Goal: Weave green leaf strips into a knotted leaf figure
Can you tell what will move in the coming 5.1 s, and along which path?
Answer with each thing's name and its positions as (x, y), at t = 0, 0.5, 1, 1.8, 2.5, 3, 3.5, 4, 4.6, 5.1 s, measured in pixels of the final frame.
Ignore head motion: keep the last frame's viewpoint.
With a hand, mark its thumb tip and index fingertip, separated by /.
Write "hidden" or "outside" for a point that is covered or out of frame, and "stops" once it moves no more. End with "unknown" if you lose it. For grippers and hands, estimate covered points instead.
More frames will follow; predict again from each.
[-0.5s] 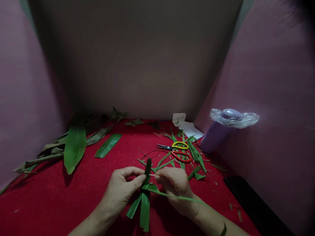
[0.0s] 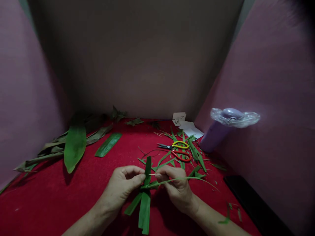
right hand: (158, 176)/(156, 183) (156, 175)/(158, 187) (157, 174)/(158, 186) (155, 173)/(158, 185) (160, 173)/(161, 181) (161, 175)/(152, 178) (163, 177)/(151, 176) (162, 176)/(152, 177) (163, 176)/(152, 178) (162, 176)/(151, 176)

